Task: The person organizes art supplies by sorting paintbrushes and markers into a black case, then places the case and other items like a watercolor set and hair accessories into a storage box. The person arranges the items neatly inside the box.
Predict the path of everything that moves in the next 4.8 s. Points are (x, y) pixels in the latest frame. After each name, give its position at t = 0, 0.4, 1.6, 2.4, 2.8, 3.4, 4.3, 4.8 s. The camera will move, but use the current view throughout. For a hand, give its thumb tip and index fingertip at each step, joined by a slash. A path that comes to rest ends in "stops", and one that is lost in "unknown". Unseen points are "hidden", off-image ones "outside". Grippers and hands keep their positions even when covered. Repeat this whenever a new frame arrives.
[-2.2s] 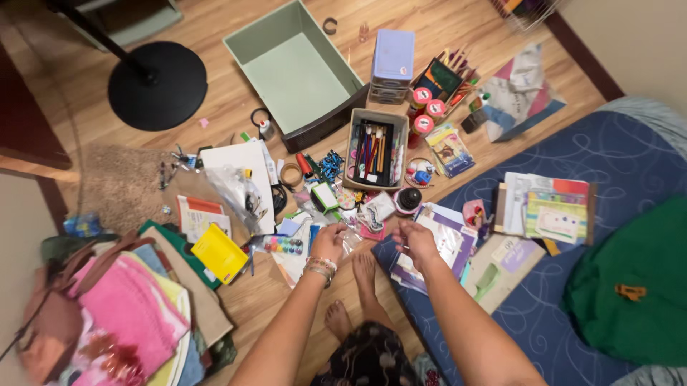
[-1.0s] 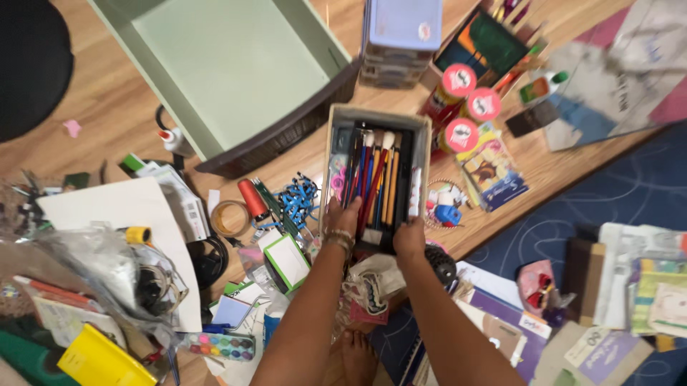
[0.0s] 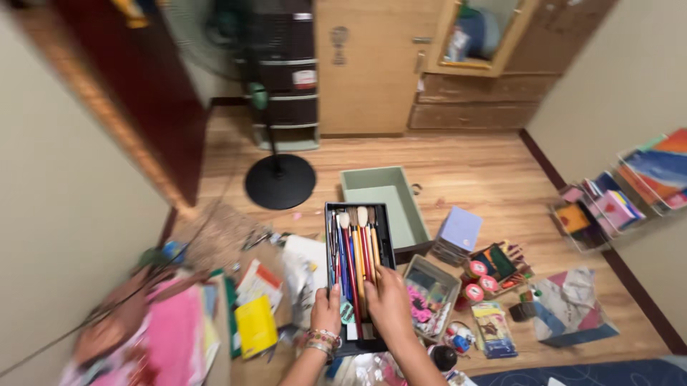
black rectangular tray: (360, 273) (282, 362) outside outside outside outside outside outside
bunch of assorted thin paintbrushes: (349, 257) (262, 332) (323, 357) (367, 356) (354, 360) (343, 366) (333, 367) (318, 367)
large white-bristled paintbrushes: (365, 249) (273, 331) (346, 359) (435, 377) (383, 345) (402, 370) (370, 376) (316, 381)
small round green item: (347, 312) hidden outside outside outside outside outside outside
small white and pink label: (355, 331) hidden outside outside outside outside outside outside
left hand: (335, 289)/(331, 293) outside outside outside outside outside outside outside
right hand: (371, 285)/(382, 268) (257, 379)/(282, 348) (335, 373)/(346, 366) (415, 363)/(420, 360) (384, 364)/(387, 356) (381, 371)/(390, 365) outside/(369, 380) outside/(334, 385)

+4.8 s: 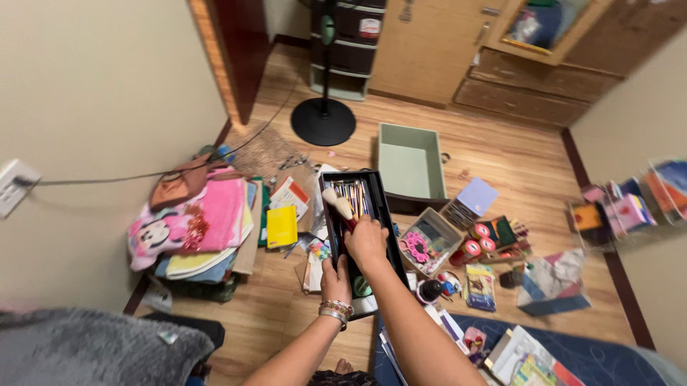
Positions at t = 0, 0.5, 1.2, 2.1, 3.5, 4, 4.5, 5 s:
black rectangular tray: (360, 238) (315, 261) (203, 321) outside outside outside outside outside
bunch of assorted thin paintbrushes: (354, 209) (290, 233) (166, 310) (106, 366) hidden outside stops
large white-bristled paintbrushes: (349, 222) (285, 257) (95, 375) outside hidden outside stops
small round green item: (363, 285) (335, 299) (255, 341) outside outside outside outside outside
small white and pink label: (364, 306) (337, 325) outside outside outside outside outside outside
left hand: (343, 257)/(337, 260) (300, 284)/(301, 292) (182, 355)/(185, 357) outside outside outside outside outside
right hand: (346, 231)/(363, 222) (286, 265)/(305, 231) (159, 329)/(172, 303) (63, 351)/(69, 347) outside outside outside outside

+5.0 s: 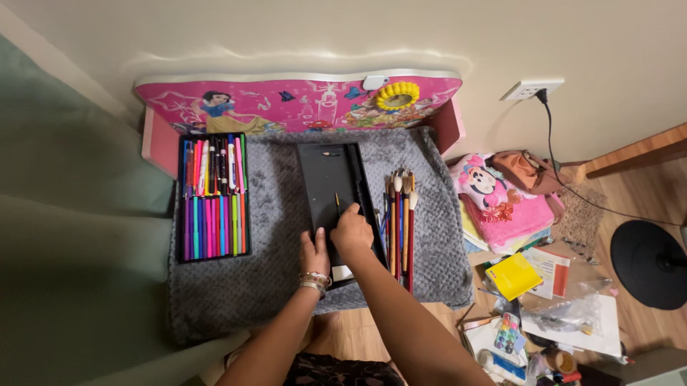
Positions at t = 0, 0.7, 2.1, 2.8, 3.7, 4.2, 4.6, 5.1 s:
black rectangular tray: (338, 209) (313, 207) (307, 204) (331, 229) (481, 296) outside outside outside
small round green item: (347, 261) (343, 254) (387, 219) stops
small white and pink label: (341, 273) (323, 267) (310, 255) hidden (363, 214) stops
thin red paintbrush: (338, 209) (382, 228) (366, 226) hidden hidden hidden hidden hidden
left hand: (320, 230)/(313, 233) (292, 227)/(290, 234) (287, 225)/(284, 229) (307, 248)/(302, 249) (438, 282)/(429, 280) (557, 375)/outside outside outside
right hand: (336, 232)/(353, 217) (384, 229)/(390, 223) (323, 255)/(327, 247) (343, 172)/(341, 168) (501, 350)/(495, 325) outside outside outside

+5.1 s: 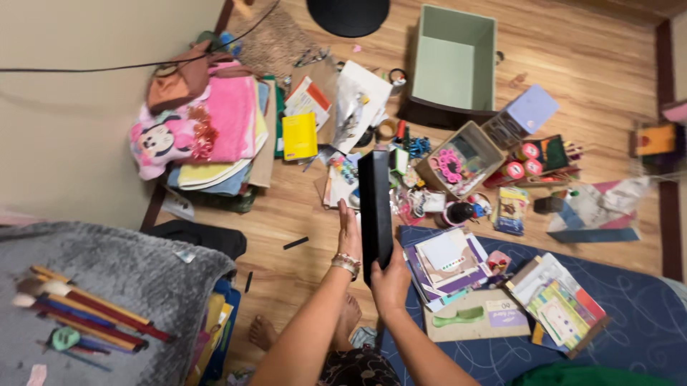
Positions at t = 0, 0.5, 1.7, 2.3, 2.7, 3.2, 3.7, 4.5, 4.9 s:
black rectangular tray: (376, 214) (344, 230) (285, 294) (283, 275) (286, 252) (66, 373) outside outside outside
black divider strip: (295, 243) (295, 243) (295, 240) (308, 220) (323, 197) (187, 270) (24, 352) outside outside
black divider strip: (249, 282) (249, 282) hidden hidden (271, 207) outside outside outside outside
left hand: (353, 212)/(353, 202) (315, 224)/(316, 222) (272, 305)/(264, 310) (268, 284)/(266, 294) (271, 266)/(270, 261) outside/(53, 367) outside outside outside
right hand: (375, 261)/(394, 237) (360, 257)/(363, 236) (300, 242)/(298, 239) (288, 256)/(287, 253) (323, 201)/(321, 204) (187, 268)/(166, 247) outside/(7, 359) outside outside

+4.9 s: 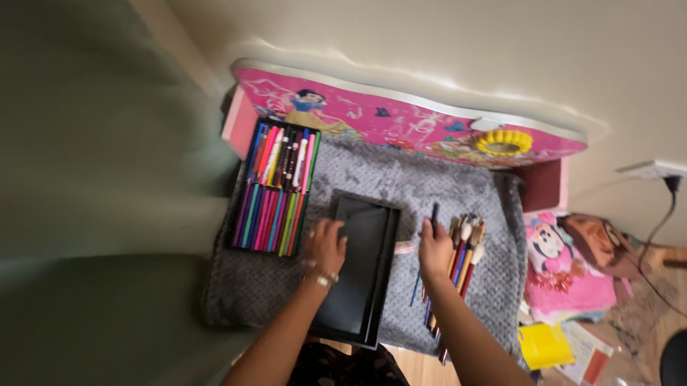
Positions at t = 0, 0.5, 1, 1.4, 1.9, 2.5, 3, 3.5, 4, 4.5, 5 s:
large white-bristled paintbrushes: (467, 277) (467, 277) (467, 277) (467, 277) (467, 277) (467, 277) (467, 277) (467, 277) (467, 277) (467, 277) (488, 291)
black divider strip: (435, 222) (406, 287) (405, 258) (417, 256) (385, 275) (387, 300) (382, 298) hidden hidden hidden hidden
black divider strip: (367, 220) (374, 231) (384, 244) (386, 251) (366, 257) (353, 282) (367, 289) (374, 255) (383, 222) hidden hidden
left hand: (345, 238)/(341, 224) (366, 229)/(366, 219) (374, 244)/(395, 234) (381, 247)/(404, 248) (367, 257)/(370, 254) (358, 285)/(353, 278) (374, 290)/(364, 281) (380, 258)/(369, 249) (389, 229)/(377, 219) (388, 243)/(387, 236) (440, 292)/(438, 288)
right hand: (426, 221)/(423, 227) (408, 281)/(407, 279) (403, 251)/(397, 246) (424, 250)/(403, 239) (392, 275)/(392, 269) (388, 304)/(398, 274) (377, 311)/(389, 284) (382, 320)/(391, 298) (383, 324)/(389, 308) (449, 307)/(453, 305) (456, 315)/(464, 312)

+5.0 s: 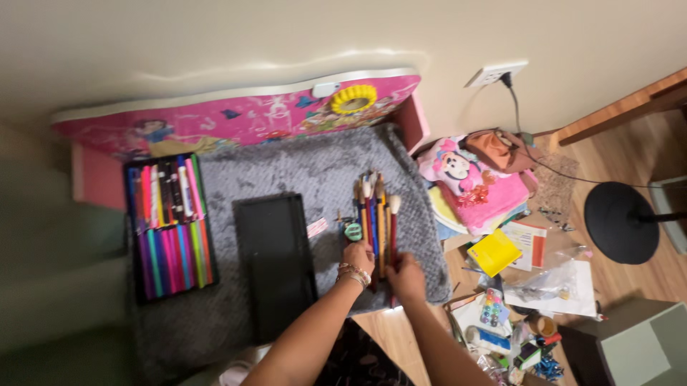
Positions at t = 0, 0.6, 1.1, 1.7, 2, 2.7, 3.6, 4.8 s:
large white-bristled paintbrushes: (391, 236) (399, 229) (401, 227) (431, 237) (434, 234) (293, 246) (254, 245) (261, 251)
long wooden-handled paintbrush: hidden hidden hidden (369, 253) (369, 253) (369, 253) (369, 253) (418, 272)
left hand: (371, 252)/(369, 249) (392, 249)/(376, 247) (379, 243)/(370, 245) (376, 242)/(380, 239) (390, 241)/(395, 239) (300, 248)/(300, 246) (260, 265)/(264, 251) (388, 219)/(379, 216)
right hand: (391, 267)/(397, 261) (393, 256)/(393, 251) (395, 252)/(398, 249) (412, 262)/(414, 258) (438, 271)/(438, 264) (299, 274)/(296, 264) (269, 276)/(276, 262) (402, 306)/(404, 302)

